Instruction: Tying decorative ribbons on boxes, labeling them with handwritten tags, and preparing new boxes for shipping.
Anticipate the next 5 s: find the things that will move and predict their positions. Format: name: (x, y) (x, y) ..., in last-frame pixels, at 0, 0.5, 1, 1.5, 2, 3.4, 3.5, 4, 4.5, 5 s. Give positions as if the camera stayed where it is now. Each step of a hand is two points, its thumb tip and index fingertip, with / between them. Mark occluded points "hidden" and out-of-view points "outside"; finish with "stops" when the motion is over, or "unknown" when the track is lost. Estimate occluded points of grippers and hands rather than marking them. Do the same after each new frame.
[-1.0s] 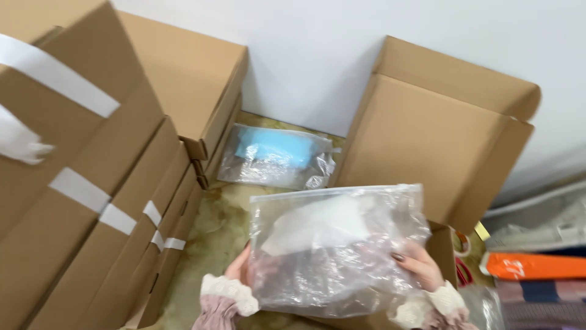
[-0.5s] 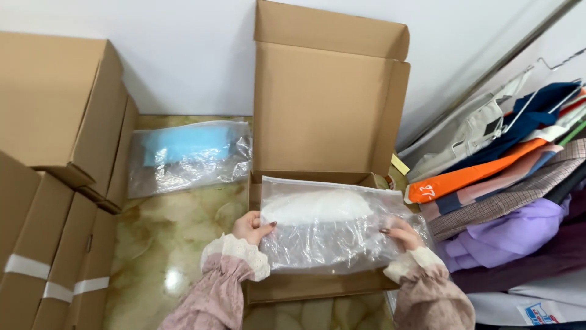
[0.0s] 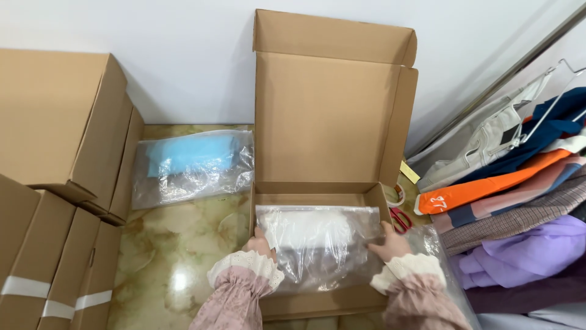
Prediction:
brown cardboard mailer box: (325, 192) (325, 192) (320, 169) (267, 253) (278, 312) (265, 292) (265, 298) (243, 327) (239, 299) (243, 298)
left hand: (274, 251)/(259, 233) (266, 141)/(236, 131) (245, 156)/(240, 170) (193, 231)/(183, 242) outside/(137, 312) (216, 321)/(182, 293) (210, 328)/(173, 297) (146, 304)/(132, 249) (131, 239)/(140, 251) (133, 240)/(137, 247)
right hand: (366, 246)/(379, 224) (393, 144)/(425, 130) (397, 148)/(398, 156) (349, 193)/(348, 187) (393, 315)/(409, 283) (350, 297)/(356, 276) (362, 294)/(369, 275) (406, 255)/(384, 263) (394, 204)/(393, 222) (392, 200)/(393, 220)

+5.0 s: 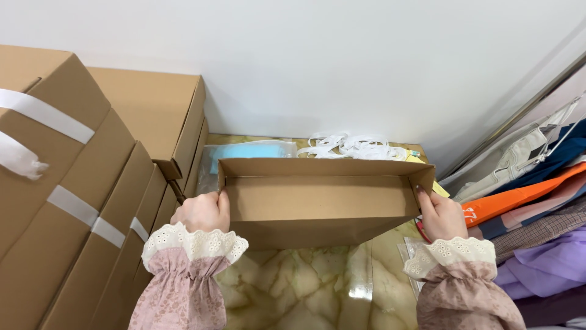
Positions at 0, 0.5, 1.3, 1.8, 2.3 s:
brown cardboard mailer box: (320, 205) (315, 205) (307, 206) (321, 251) (281, 257)
left hand: (224, 194)/(221, 205) (224, 173)/(221, 151) (260, 172)/(255, 162) (239, 242)/(223, 212) (217, 279)/(212, 267)
right hand: (419, 192)/(421, 211) (408, 196)/(408, 192) (329, 172)/(335, 157) (406, 237)/(415, 211) (356, 286)/(359, 261)

